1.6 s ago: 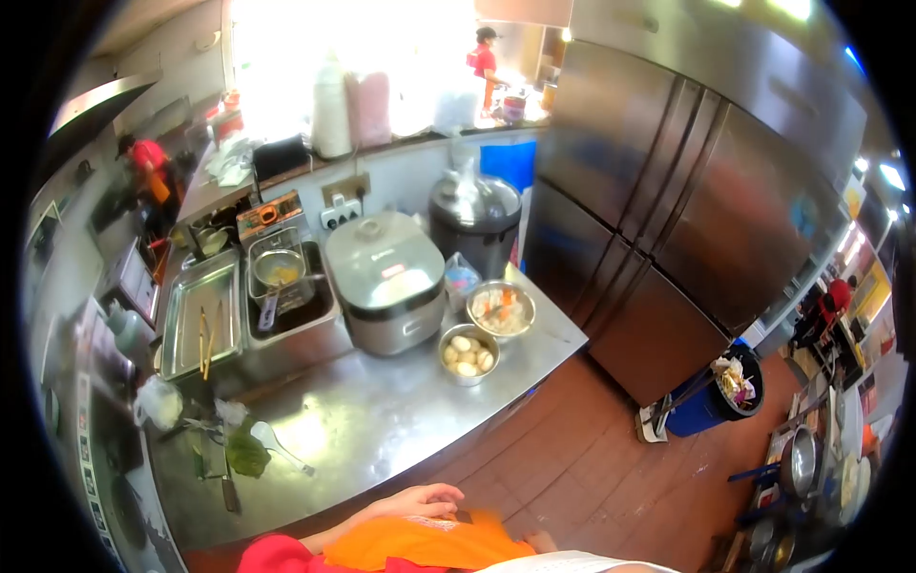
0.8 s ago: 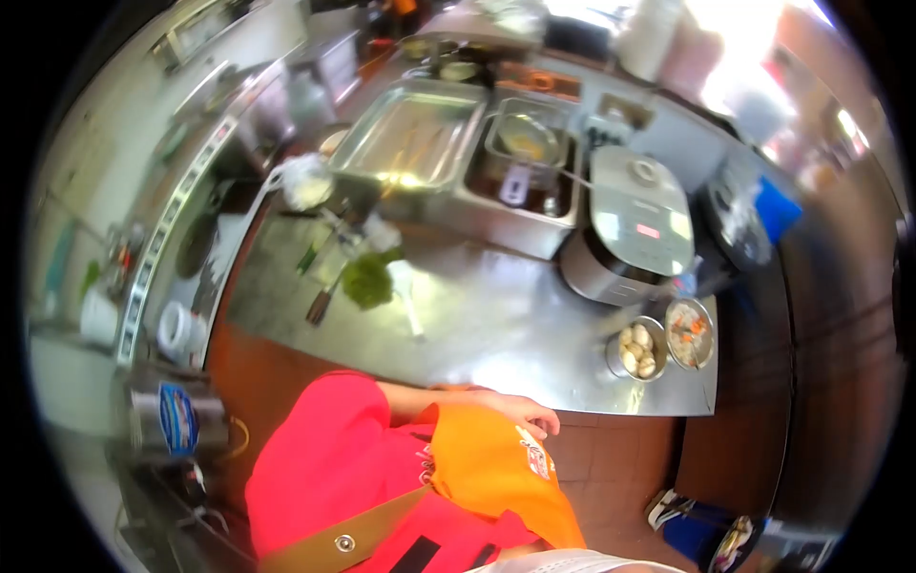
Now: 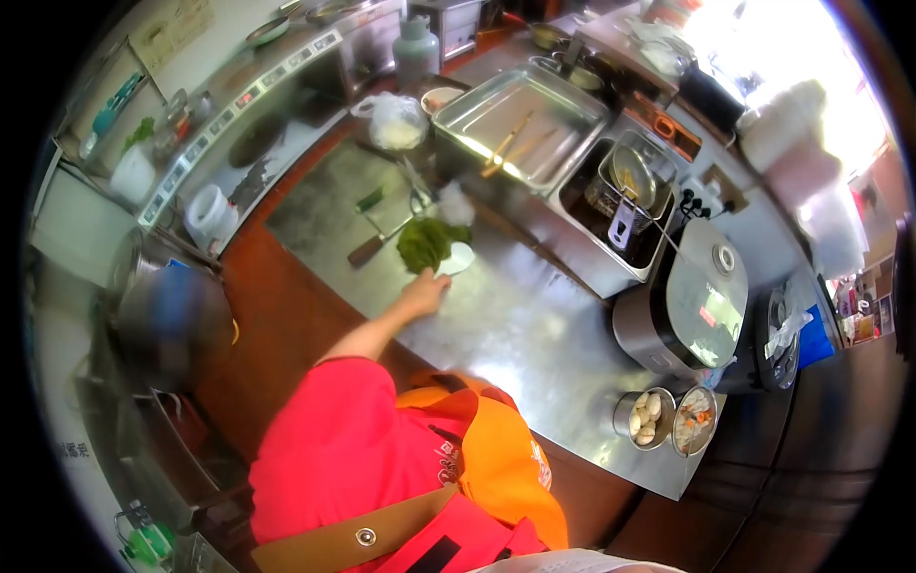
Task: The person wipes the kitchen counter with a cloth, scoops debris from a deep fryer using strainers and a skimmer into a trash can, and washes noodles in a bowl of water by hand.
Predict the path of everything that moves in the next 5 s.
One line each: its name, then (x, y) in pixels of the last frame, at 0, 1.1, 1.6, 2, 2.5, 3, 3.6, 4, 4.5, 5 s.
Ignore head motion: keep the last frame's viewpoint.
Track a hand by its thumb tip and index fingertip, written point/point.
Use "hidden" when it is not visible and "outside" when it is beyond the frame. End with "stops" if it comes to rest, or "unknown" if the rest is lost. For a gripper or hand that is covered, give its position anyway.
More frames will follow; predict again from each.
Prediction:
white plastic rice paddle: (452, 262) (453, 225) (444, 200) (448, 203) stops
left hand: (438, 296)/(448, 285) (436, 251)/(448, 246) (452, 230)/(455, 217) (454, 241)/(456, 226) (512, 267)/(516, 265) (529, 284)/(533, 281) (539, 294)/(542, 291) (539, 300)/(543, 298) (555, 281)/(559, 293) (609, 192)/(643, 223)
right hand: (530, 470)/(526, 470) (527, 480)/(524, 479) (521, 479)/(519, 483) (517, 477)/(514, 477) (521, 474)/(517, 476) (518, 475)/(513, 477) (522, 476)/(516, 478) (522, 476)/(515, 478) (583, 465)/(572, 463) (640, 335)/(628, 327)

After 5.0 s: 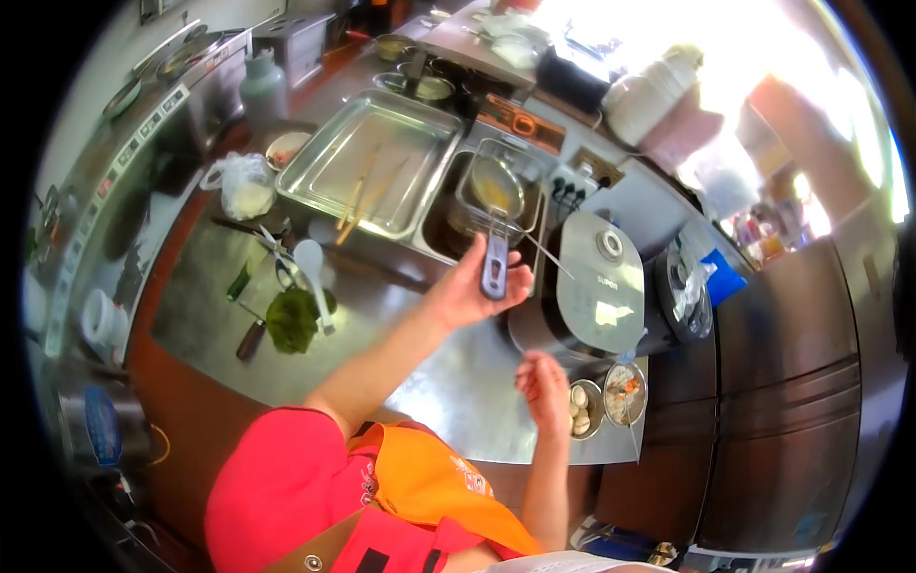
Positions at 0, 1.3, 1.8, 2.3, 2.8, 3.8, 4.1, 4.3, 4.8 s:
wire fryer basket with black handle: (495, 198) (542, 137) (519, 167) (509, 187) (532, 136) (525, 145) (528, 130) (497, 198) (538, 139)
round metal mesh skimmer: (495, 186) (528, 120) (511, 156) (505, 176) (529, 120) (521, 131) (528, 107) (489, 187) (536, 117)
left hand: (474, 236)/(518, 256) (531, 203)/(560, 205) (489, 237)/(521, 237) (459, 280)/(488, 274) (474, 260)/(505, 248) (461, 270)/(497, 256) (463, 274)/(496, 256) (441, 303)/(471, 291) (461, 285)/(495, 267)
right hand: (543, 360)/(529, 355) (505, 451)/(500, 445) (516, 412)/(506, 408) (555, 282)/(521, 284) (559, 258)/(547, 244) (555, 272)/(549, 262) (563, 270)/(556, 253) (522, 306)/(514, 294) (564, 288)/(556, 269)

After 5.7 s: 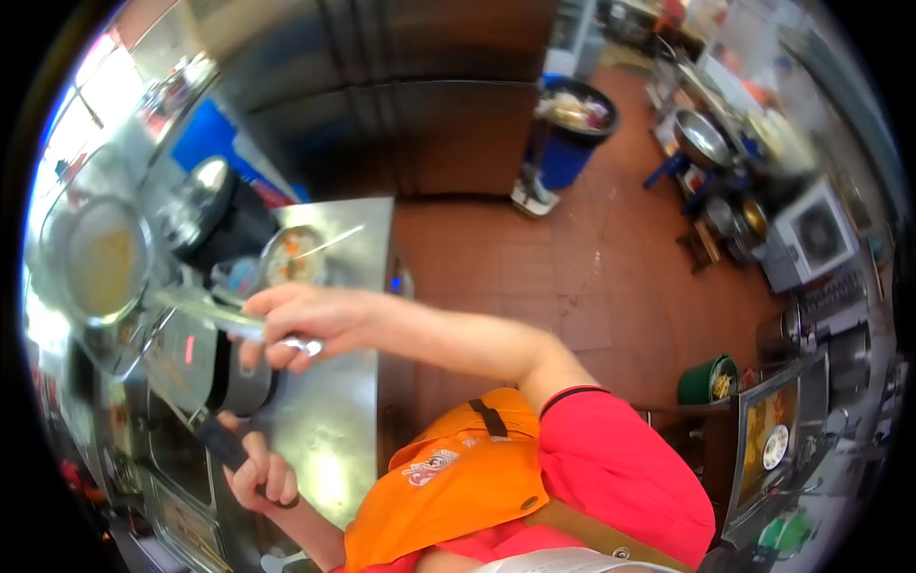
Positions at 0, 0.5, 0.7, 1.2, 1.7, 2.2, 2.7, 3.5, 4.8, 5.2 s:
wire fryer basket with black handle: (107, 294) (599, 92) (631, 86) (588, 55) (531, 54) (542, 53) (581, 68) (585, 67) (164, 375) (147, 450)
round metal mesh skimmer: (106, 261) (648, 66) (653, 56) (645, 32) (600, 108) (631, 70) (659, 26) (639, 39) (234, 109) (75, 388)
left hand: (249, 467)/(228, 411) (627, 150)/(634, 144) (634, 119)/(642, 116) (612, 76)/(610, 74) (597, 74)/(591, 71) (602, 73)/(596, 70) (602, 71)/(594, 62) (599, 70)/(593, 62) (404, 451)/(380, 425) (196, 497)/(186, 480)
right hand: (263, 343)/(239, 335) (673, 140)/(665, 134) (676, 115)/(669, 112) (661, 84)/(657, 86) (620, 143)/(626, 147) (641, 111)/(644, 115) (654, 68)/(652, 70) (643, 79)/(642, 80) (413, 199)/(415, 201) (155, 402)/(152, 416)

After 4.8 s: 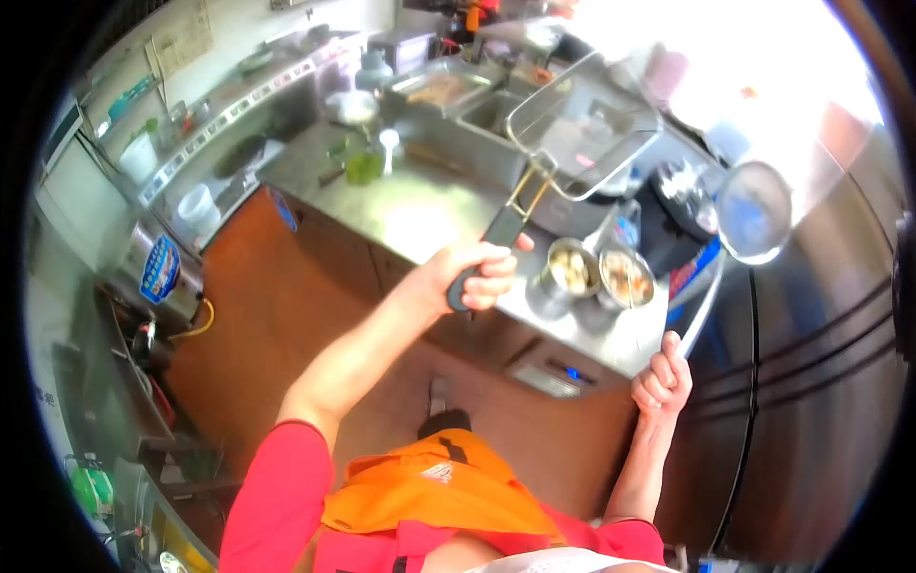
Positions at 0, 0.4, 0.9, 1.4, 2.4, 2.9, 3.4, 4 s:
wire fryer basket with black handle: (581, 129) (519, 91) (526, 102) (515, 113) stops
round metal mesh skimmer: (753, 212) (596, 63) (568, 60) (524, 45) (471, 80) stops
left hand: (503, 250)/(526, 248) (493, 106)/(506, 106) (501, 63)/(509, 69) (465, 81)/(490, 92) (417, 90)/(423, 85) (420, 91)/(424, 90) (360, 105)/(360, 103) (292, 178)/(289, 181)
right hand: (674, 351)/(673, 349) (572, 110)/(565, 102) (526, 69)/(516, 60) (475, 50)/(468, 43) (433, 84)/(431, 82) (440, 101)/(423, 102) (446, 215)/(444, 217) (377, 186)/(376, 179)

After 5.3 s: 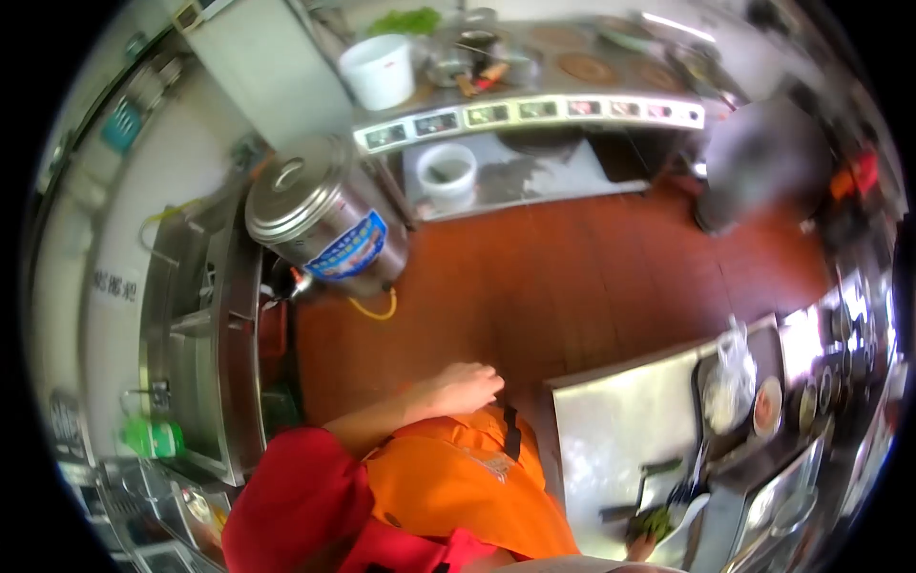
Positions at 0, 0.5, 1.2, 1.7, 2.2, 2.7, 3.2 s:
left hand: (493, 399)/(490, 389) (442, 270)/(439, 265) (350, 95)/(350, 98) (356, 116)/(355, 119) (358, 137)/(358, 141) (363, 132)/(365, 138) (367, 102)/(366, 106)
right hand: (650, 530)/(660, 527) (593, 288)/(590, 283) (389, 32)/(387, 31) (388, 68)/(373, 71) (360, 51)/(356, 54) (389, 70)/(376, 75) (377, 83)/(374, 87)

